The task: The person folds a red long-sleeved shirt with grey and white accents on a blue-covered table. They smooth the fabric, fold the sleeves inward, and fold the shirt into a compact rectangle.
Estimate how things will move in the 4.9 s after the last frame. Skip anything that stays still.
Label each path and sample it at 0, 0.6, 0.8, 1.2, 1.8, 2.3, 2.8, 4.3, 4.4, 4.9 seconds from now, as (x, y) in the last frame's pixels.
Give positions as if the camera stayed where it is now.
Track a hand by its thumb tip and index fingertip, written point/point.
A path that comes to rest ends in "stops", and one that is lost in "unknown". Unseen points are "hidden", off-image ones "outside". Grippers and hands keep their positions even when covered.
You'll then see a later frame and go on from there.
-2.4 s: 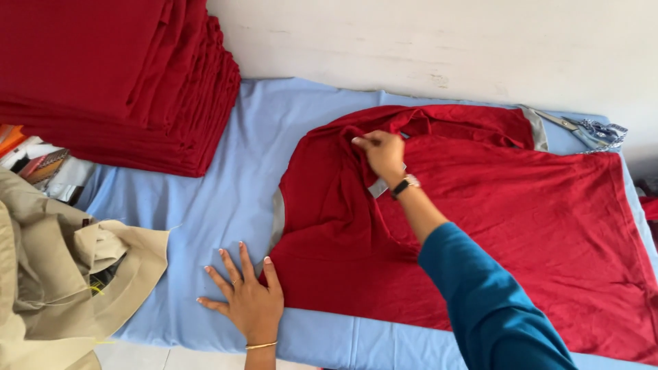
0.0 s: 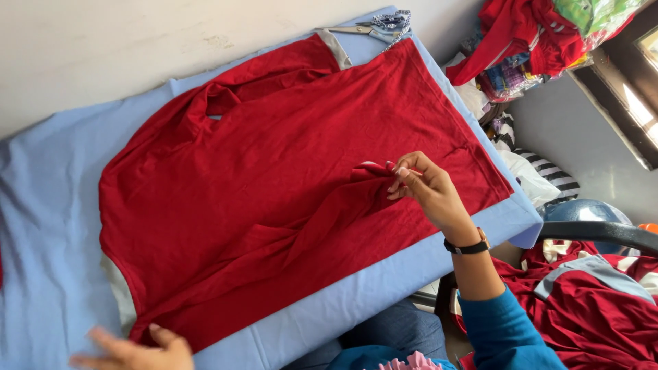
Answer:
red long-sleeved shirt with grey and white accents: (293, 185) (291, 189) (297, 184) (288, 189) (271, 155) (276, 184) (288, 203) stops
black thread snips with patterned lanyard: (380, 25) (380, 25) (380, 25) (380, 25) (390, 20) (505, 149) (401, 203) (411, 225) stops
right hand: (401, 171)/(397, 175) (412, 177)/(412, 184) (408, 174)/(406, 179) (385, 82)/(383, 75) (396, 18)/(392, 20) (516, 147)/(499, 138) (381, 202)/(386, 185) (398, 234)/(414, 233) stops

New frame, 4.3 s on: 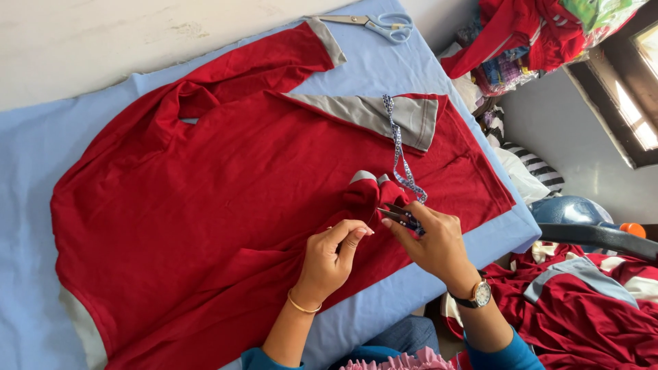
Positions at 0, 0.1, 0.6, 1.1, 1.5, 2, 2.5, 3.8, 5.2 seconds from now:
black thread snips with patterned lanyard: (401, 216) (402, 216) (400, 213) (402, 212) (404, 214) (376, 237) (372, 214) (365, 241) (476, 159)
left hand: (362, 229)/(370, 233) (365, 230)/(372, 235) (374, 236)/(379, 243) (377, 238)/(380, 247) (378, 238)/(381, 247) (316, 208)/(334, 219) (344, 232)/(339, 227) (340, 241)/(341, 240) unknown
right hand: (388, 225)/(404, 224) (388, 223)/(404, 225) (389, 220)/(405, 228) (391, 218)/(406, 221) (393, 218)/(408, 226) (351, 234)/(350, 214) (358, 218)/(359, 213) (361, 241)/(369, 244) (477, 166)/(477, 152)

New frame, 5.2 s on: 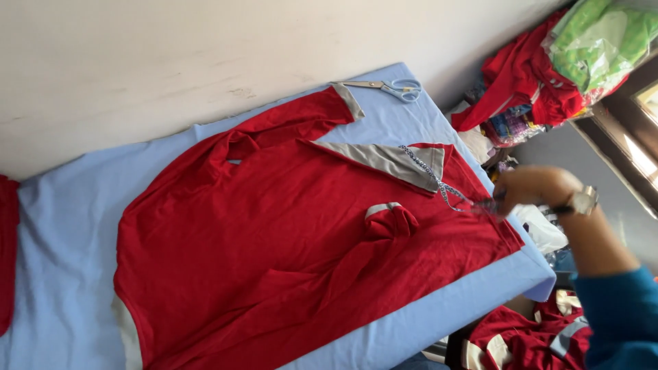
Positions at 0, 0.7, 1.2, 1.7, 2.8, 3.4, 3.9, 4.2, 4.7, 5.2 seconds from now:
red long-sleeved shirt with grey and white accents: (303, 231) (303, 231) (303, 231) (293, 214) (286, 206) (292, 208) (292, 210) (296, 210) (303, 208) (298, 205)
black thread snips with patterned lanyard: (487, 206) (382, 74) (375, 80) stops
right hand: (491, 213)/(492, 201) (378, 85)/(387, 75) (384, 138)/(393, 141) (429, 137)/(424, 144) (447, 204)/(446, 216) (438, 181)/(437, 202) (463, 220)/(450, 215) (441, 212)/(451, 228) (422, 214)/(423, 205) (431, 208)/(436, 180)

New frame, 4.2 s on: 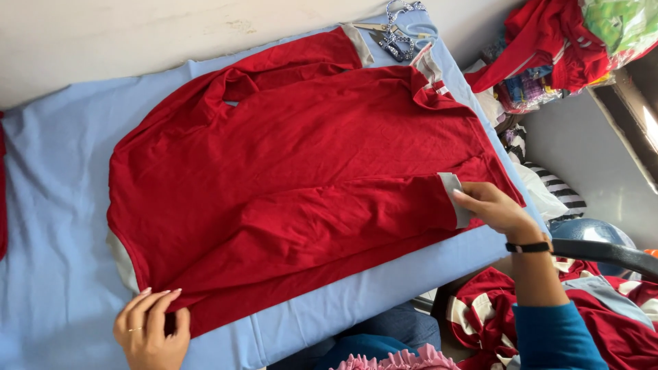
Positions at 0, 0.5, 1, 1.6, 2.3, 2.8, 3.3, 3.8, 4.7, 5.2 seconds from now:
red long-sleeved shirt with grey and white accents: (303, 183) (310, 181) (306, 177) (321, 169) (326, 174) (326, 174) (326, 174) (326, 174) (326, 174) (330, 189)
left hand: (165, 299)/(175, 292) (167, 301)/(191, 298) (171, 319)/(189, 295) (290, 247)/(258, 212) (247, 217)/(218, 193) (244, 217)/(217, 195) (242, 218)/(214, 195) (240, 218)/(213, 195) (241, 224)/(214, 200) (212, 212)/(205, 203)
right hand: (453, 193)/(461, 210) (433, 195)/(434, 184) (443, 189)/(450, 159) (432, 171)/(433, 142) (419, 115)/(414, 125) (266, 158)/(273, 176) (394, 138)/(397, 117) (404, 135)/(406, 113) (451, 330)/(455, 338) (465, 85)/(478, 85)

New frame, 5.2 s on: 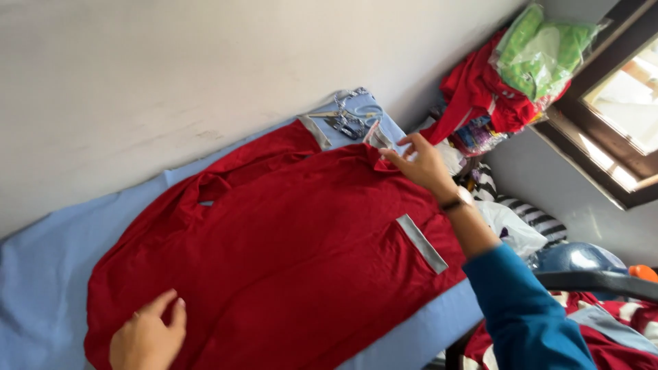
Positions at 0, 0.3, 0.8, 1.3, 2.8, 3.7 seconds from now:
red long-sleeved shirt with grey and white accents: (283, 262) (289, 268) (284, 266) (281, 265) (298, 255) (280, 269)
left hand: (179, 303)/(174, 294) (114, 254)/(88, 250) (95, 238)/(96, 245) (97, 233)/(96, 240) (164, 218)/(136, 237) (149, 321)/(149, 294)
right hand: (384, 151)/(399, 147) (381, 140)/(384, 132) (378, 152)/(373, 146) (388, 140)/(385, 136) (348, 128)/(341, 115) (419, 186)/(409, 191)

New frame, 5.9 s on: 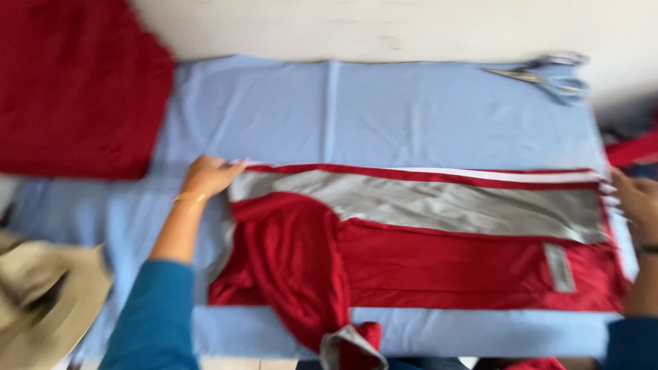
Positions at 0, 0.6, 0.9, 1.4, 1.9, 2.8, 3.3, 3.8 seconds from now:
red long-sleeved shirt with grey and white accents: (411, 236) (387, 242) (397, 244) (397, 241) (395, 245) (402, 233) (390, 226) (400, 232)
left hand: (243, 162)/(228, 174) (221, 170)/(214, 174) (227, 174)/(215, 168) (316, 233)/(316, 227) (329, 238)/(321, 238) (208, 159)/(207, 155) (226, 160)/(217, 162) (215, 161)/(209, 165)

